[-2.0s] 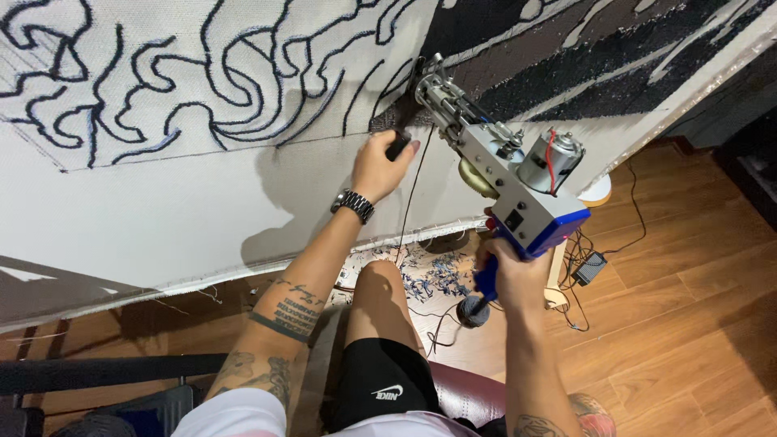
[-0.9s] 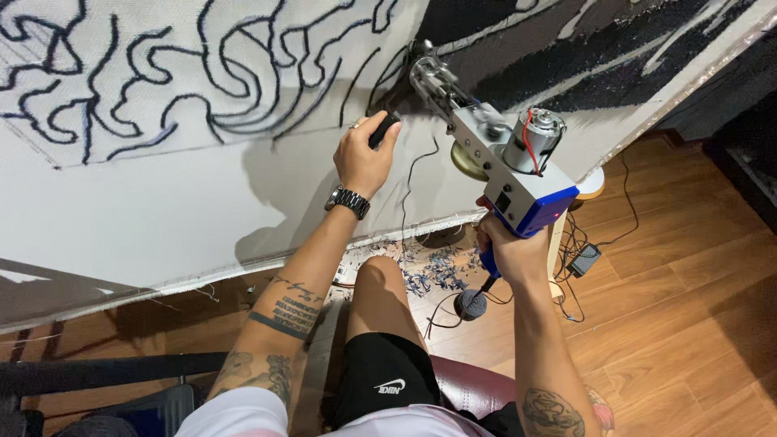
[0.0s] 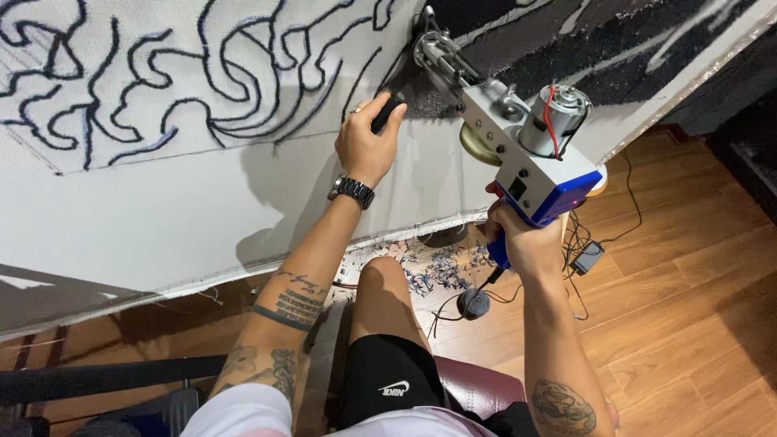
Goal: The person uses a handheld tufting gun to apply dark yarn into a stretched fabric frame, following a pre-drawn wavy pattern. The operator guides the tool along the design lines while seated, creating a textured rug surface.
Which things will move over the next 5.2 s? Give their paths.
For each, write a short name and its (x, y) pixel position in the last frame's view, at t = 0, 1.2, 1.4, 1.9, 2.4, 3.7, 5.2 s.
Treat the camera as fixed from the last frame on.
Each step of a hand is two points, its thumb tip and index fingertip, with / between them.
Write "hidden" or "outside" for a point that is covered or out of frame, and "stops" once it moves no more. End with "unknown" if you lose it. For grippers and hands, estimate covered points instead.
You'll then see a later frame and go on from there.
silver and blue tufting gun: (516, 143) (534, 119) (538, 114) (554, 101) (565, 120) (590, 193) (527, 141)
left hand: (403, 108)/(390, 94) (404, 82)/(393, 73) (407, 77)/(394, 64) (418, 60)/(405, 48) (452, 89)/(434, 88) (473, 171)/(474, 169) (416, 101)/(413, 102)
right hand: (495, 215)/(484, 193) (511, 199)/(506, 176) (514, 194)/(511, 169) (527, 189)/(519, 164) (538, 208)/(541, 164) (576, 281)/(566, 260) (503, 214)/(495, 196)

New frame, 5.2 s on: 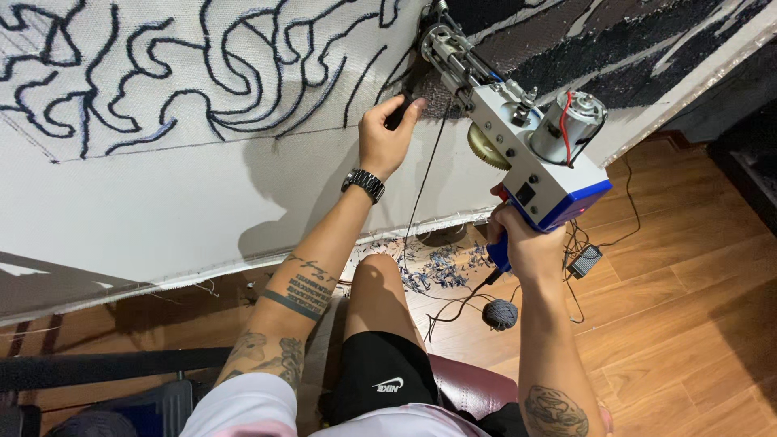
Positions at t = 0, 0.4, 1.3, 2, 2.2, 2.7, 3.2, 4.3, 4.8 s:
silver and blue tufting gun: (524, 146) (531, 131) (557, 130) (611, 216) (598, 220) (574, 225) (565, 227) (545, 210) (536, 203)
left hand: (415, 102)/(412, 102) (418, 95)/(411, 93) (432, 95)/(428, 94) (510, 159)/(494, 129) (493, 165)/(500, 168) (479, 179)/(485, 168) (480, 195)/(481, 194) (477, 183)/(470, 173) (475, 180)/(468, 173)
right hand: (498, 218)/(491, 199) (504, 211)/(496, 191) (525, 213)/(525, 189) (585, 311)/(578, 288) (585, 310)/(571, 276) (557, 315)/(553, 306) (546, 313)/(541, 297) (526, 292)/(525, 274) (514, 283)/(515, 270)

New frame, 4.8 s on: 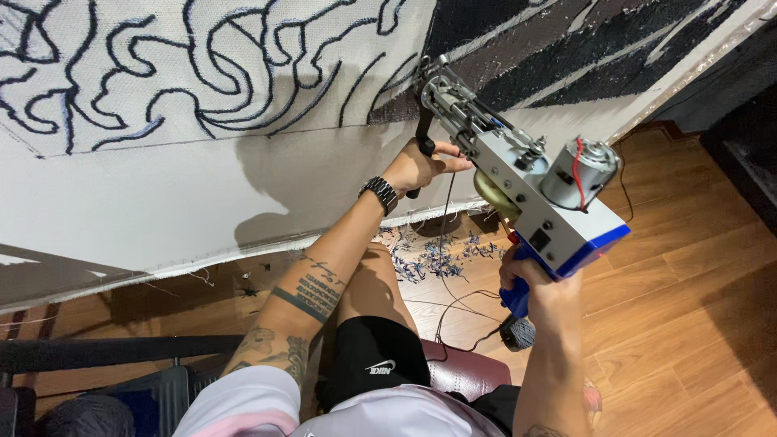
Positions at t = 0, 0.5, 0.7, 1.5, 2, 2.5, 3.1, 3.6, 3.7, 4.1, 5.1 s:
silver and blue tufting gun: (529, 187) (497, 171) (490, 173) (486, 201) (501, 220) (505, 224) (499, 206) (485, 177) (485, 173) (482, 163) (495, 161)
left hand: (469, 164)/(462, 157) (411, 136)/(404, 133) (391, 127)/(382, 116) (384, 136)/(373, 121) (391, 156)/(379, 141) (392, 158)/(378, 144) (390, 147)/(377, 131) (382, 119)/(371, 106) (381, 116)/(371, 102) (380, 105)/(370, 91) (383, 107)/(369, 92)
right hand: (506, 266)/(507, 253) (481, 243)/(479, 259) (476, 241)/(476, 253) (458, 261)/(459, 274) (476, 287)/(478, 283) (479, 293)/(476, 285) (477, 280)/(480, 278) (464, 249)/(463, 258) (459, 245)/(460, 252) (459, 229)/(452, 218) (470, 227)/(465, 206)

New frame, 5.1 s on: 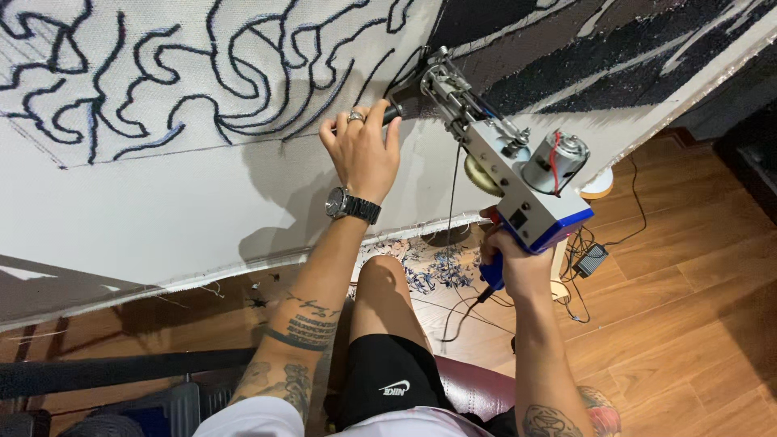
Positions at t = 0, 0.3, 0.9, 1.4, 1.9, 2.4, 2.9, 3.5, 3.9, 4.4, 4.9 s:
silver and blue tufting gun: (512, 172) (506, 172) (513, 159) (521, 146) (528, 136) (535, 122) (545, 106) (551, 87) (568, 123) (635, 214) (637, 229)
left hand: (399, 121)/(385, 106) (397, 118)/(383, 105) (399, 105)/(385, 91) (400, 92)/(387, 76) (400, 82)/(390, 67) (402, 68)/(393, 56) (405, 53)/(395, 40) (408, 37)/(400, 26) (443, 88)/(426, 69) (522, 153)/(528, 149) (535, 188)/(537, 178)
right hand: (488, 239)/(482, 218) (490, 240)/(482, 227) (494, 231)/(487, 211) (501, 222)/(491, 199) (512, 217)/(504, 193) (518, 207)/(511, 184) (523, 197)/(517, 171) (528, 182)/(522, 156) (536, 217)/(543, 172) (615, 302)/(603, 286) (623, 322)/(608, 300)

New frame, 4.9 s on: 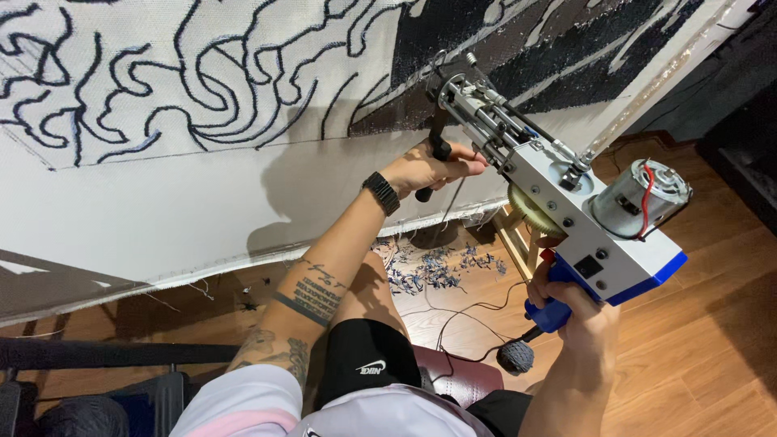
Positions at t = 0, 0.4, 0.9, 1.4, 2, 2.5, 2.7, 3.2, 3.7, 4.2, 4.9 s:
silver and blue tufting gun: (566, 200) (564, 201) (519, 208) (490, 197) (480, 191) (467, 176) (461, 163) (459, 161) (459, 162) (458, 153) (465, 143)
left hand: (482, 170)/(485, 162) (468, 179)/(461, 181) (450, 172)/(430, 164) (432, 172)/(417, 169) (429, 167)/(415, 166) (411, 155)/(397, 156) (395, 140)/(378, 144) (367, 130)/(357, 117) (363, 127)/(353, 114) (362, 119)/(351, 107) (361, 104)/(350, 92)
right hand: (551, 283)/(540, 264) (551, 283)/(539, 264) (506, 285)/(501, 259) (475, 267)/(473, 242) (462, 265)/(461, 268) (452, 249)/(448, 248) (447, 232)/(441, 224) (436, 227)/(456, 215) (444, 224)/(436, 207) (448, 222)/(439, 203) (449, 214)/(439, 196)

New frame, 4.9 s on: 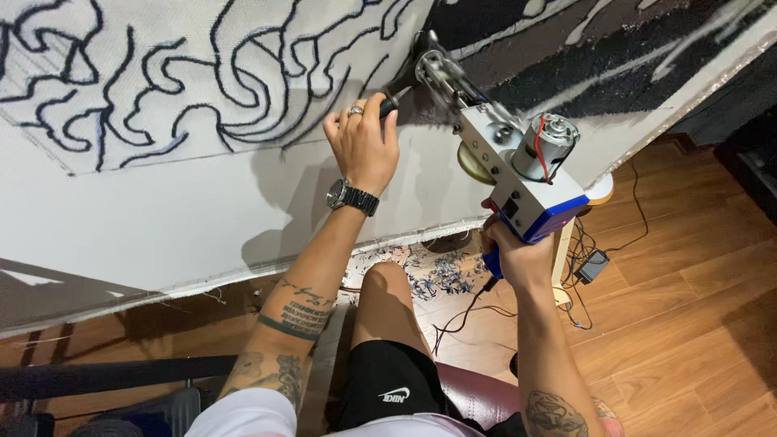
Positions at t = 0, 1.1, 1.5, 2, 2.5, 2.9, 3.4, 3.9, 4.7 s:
silver and blue tufting gun: (506, 155) (522, 135) (532, 125) (543, 115) (568, 148) (606, 210) (609, 248) (609, 274) (562, 273)
left hand: (394, 111)/(382, 98) (394, 87)/(386, 72) (399, 77)/(390, 62) (401, 68)/(392, 52) (463, 126)/(447, 104) (502, 177)/(506, 151) (505, 219)/(518, 197) (506, 254)/(497, 257) (472, 211)/(440, 228)
right hand: (489, 230)/(478, 211) (505, 214)/(502, 193) (513, 206)/(506, 182) (520, 202)/(515, 175) (538, 238)/(547, 214) (590, 295)/(580, 267) (601, 332)/(597, 289) (606, 354)/(593, 319) (551, 343)/(547, 301)

